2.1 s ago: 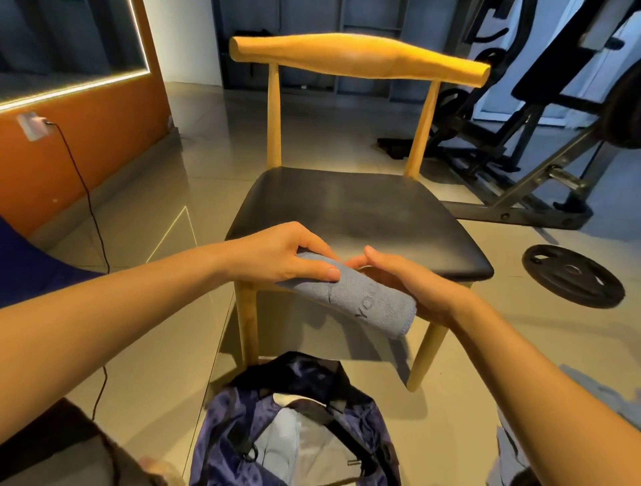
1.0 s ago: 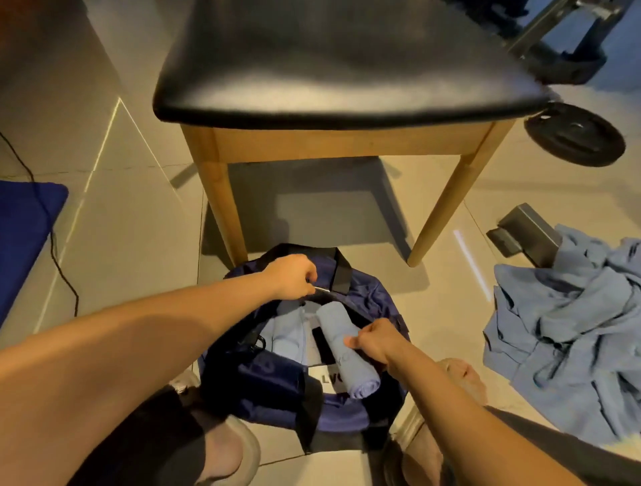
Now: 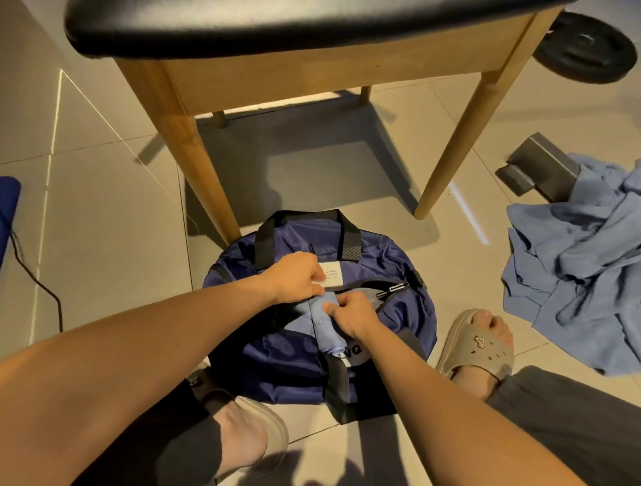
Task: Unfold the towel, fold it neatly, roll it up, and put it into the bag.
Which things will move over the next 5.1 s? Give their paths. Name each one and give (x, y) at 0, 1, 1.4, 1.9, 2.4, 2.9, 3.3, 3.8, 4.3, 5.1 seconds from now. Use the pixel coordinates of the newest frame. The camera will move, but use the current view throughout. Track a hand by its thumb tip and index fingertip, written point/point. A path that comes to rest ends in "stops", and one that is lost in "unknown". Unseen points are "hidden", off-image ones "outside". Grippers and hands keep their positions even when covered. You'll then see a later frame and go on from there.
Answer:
navy duffel bag: (319, 316) (314, 316) (314, 313) (317, 318) (299, 239) stops
left hand: (324, 290)/(315, 280) (337, 322)/(323, 286) (332, 313)/(319, 285) (371, 270)/(364, 260) (527, 249)/(517, 239) (632, 270)/(607, 249) outside outside unknown
right hand: (327, 304)/(342, 311) (386, 360)/(377, 366) (393, 328)/(389, 330) (401, 288)/(397, 288) (586, 263)/(584, 260) outside outside outside unknown

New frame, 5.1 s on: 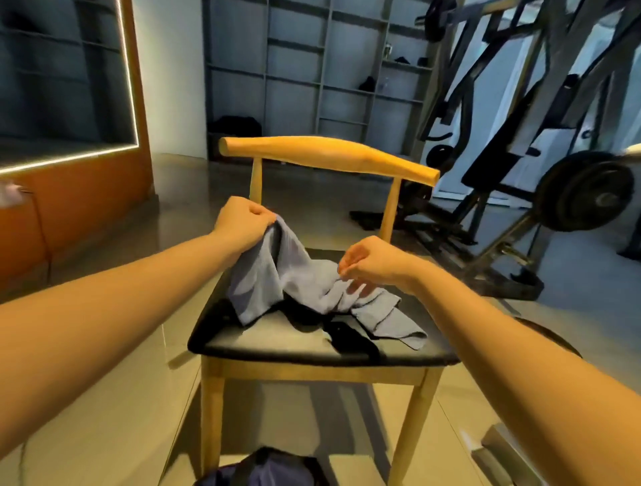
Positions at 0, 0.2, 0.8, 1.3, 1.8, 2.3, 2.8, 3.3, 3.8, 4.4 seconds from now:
blue towel: (311, 286) (310, 293) (313, 294) (322, 297) (317, 296) (327, 291) (339, 299) (330, 300) (335, 306) (348, 310)
left hand: (273, 215)/(278, 220) (261, 255)/(256, 254) (250, 264)/(255, 263) (281, 296)/(271, 293) (260, 345)/(229, 328) (252, 264)/(257, 262) (345, 265)/(340, 265) (337, 265)/(343, 260) (350, 268)/(356, 273) (369, 270)/(366, 271)
right hand: (347, 276)/(345, 277) (376, 284)/(369, 286) (372, 264)/(371, 268) (411, 315)/(398, 316) (403, 299)/(414, 312) (433, 237)/(424, 250) (370, 258)/(364, 263) (352, 271)/(347, 274) (368, 271)/(362, 270) (373, 282)/(368, 273)

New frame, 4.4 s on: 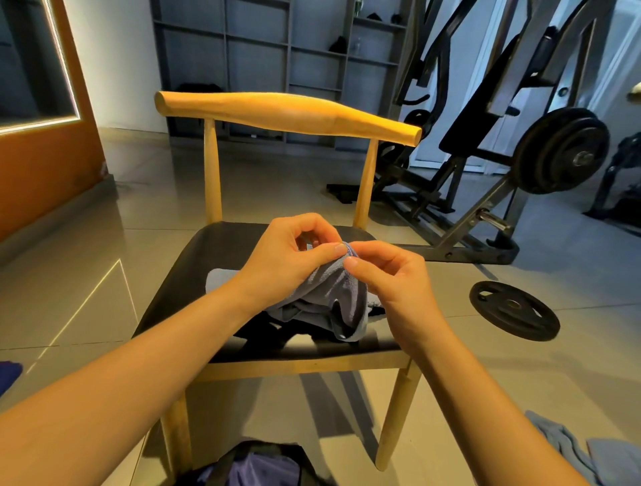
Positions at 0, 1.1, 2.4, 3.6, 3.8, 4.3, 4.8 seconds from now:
blue towel: (320, 296) (354, 302) (359, 303) (337, 288) (342, 280) stops
left hand: (345, 246)/(341, 247) (292, 239)/(289, 243) (307, 280)/(300, 283) (336, 212)/(334, 206) (283, 202)/(291, 197) (247, 211)/(251, 206) (238, 216)/(237, 210)
right hand: (350, 260)/(344, 249) (444, 316)/(443, 312) (412, 280)/(418, 281) (349, 204)/(347, 219) (422, 179)/(422, 217) (427, 241)/(416, 234) (445, 238)/(432, 228)

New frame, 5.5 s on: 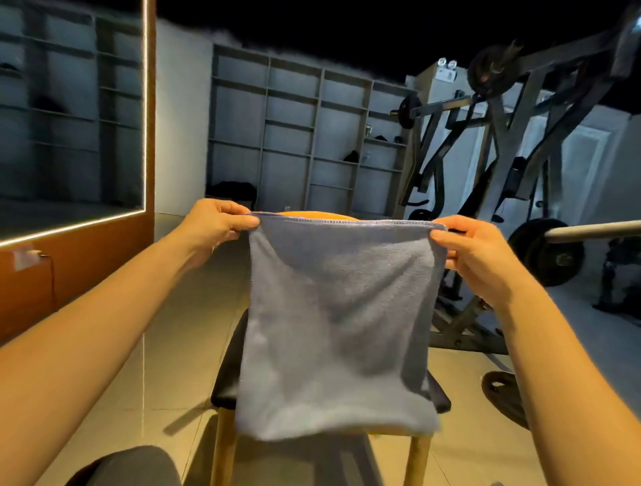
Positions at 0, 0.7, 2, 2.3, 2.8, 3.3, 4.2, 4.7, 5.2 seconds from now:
blue towel: (340, 326) (320, 347) (317, 352) (318, 352) (318, 355) (319, 352) (331, 353) (324, 366) (326, 364)
left hand: (259, 222)/(256, 220) (264, 271)/(262, 270) (302, 346)/(287, 330) (301, 345)/(288, 331) (273, 378)/(273, 347) (267, 396)/(265, 386) (283, 301)/(285, 304) (274, 333)/(272, 331) (283, 324)/(274, 329)
right hand: (430, 234)/(422, 233) (388, 281)/(390, 281) (373, 375)/(382, 384) (380, 378)/(385, 393) (387, 392)/(390, 398) (394, 381)/(390, 372) (400, 327)/(394, 335) (382, 349)/(381, 352) (386, 349)/(385, 353)

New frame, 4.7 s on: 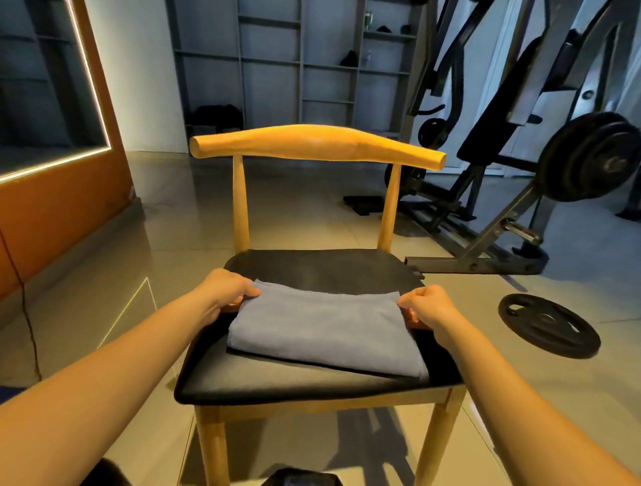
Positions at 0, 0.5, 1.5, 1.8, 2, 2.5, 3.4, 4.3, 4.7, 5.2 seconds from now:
blue towel: (325, 329) (328, 325) (317, 313) (318, 316) (318, 313) (323, 315) (313, 322) (314, 328) (312, 328) (310, 323)
left hand: (258, 294)/(256, 290) (270, 280)/(259, 287) (318, 308)/(312, 302) (328, 350)/(317, 352) (354, 387)/(338, 362) (327, 369)/(327, 361) (268, 341)/(262, 367) (280, 362)/(287, 357) (284, 367)/(278, 357) (269, 335)/(251, 368)
right hand: (399, 302)/(398, 307) (403, 300)/(403, 306) (371, 316)/(370, 309) (376, 324)/(379, 321) (375, 321)/(371, 320) (389, 336)/(375, 316) (356, 335)/(379, 352) (359, 353)/(357, 356) (360, 367)/(357, 354) (353, 329)/(369, 351)

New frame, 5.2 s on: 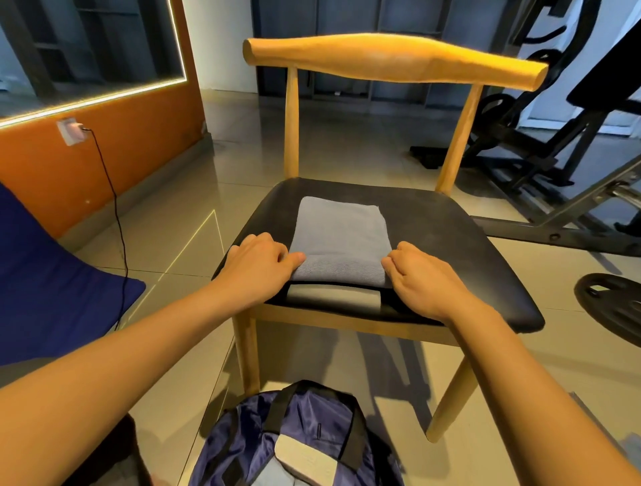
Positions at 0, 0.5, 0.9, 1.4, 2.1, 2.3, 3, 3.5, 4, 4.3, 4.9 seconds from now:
blue towel: (342, 243) (342, 242) (343, 239) (346, 242) (345, 242) (346, 241) (350, 234) (352, 229) (354, 227) (355, 225) (356, 241)
left hand: (299, 248)/(279, 276) (306, 259)/(307, 258) (305, 239)/(305, 244) (315, 237)/(316, 240) (317, 226)/(305, 249) (321, 223)/(310, 241) (338, 232)/(339, 230) (340, 227)/(346, 220) (339, 207)/(336, 224) (353, 201)/(331, 223) (349, 208)/(338, 218)
right hand: (386, 255)/(399, 281) (377, 267)/(387, 271) (378, 256)/(396, 275) (374, 252)/(379, 265) (372, 255)/(389, 273) (373, 245)/(387, 261) (366, 237)/(366, 232) (369, 221)/(367, 219) (379, 213)/(377, 233) (378, 209)/(380, 227) (374, 226)/(373, 241)

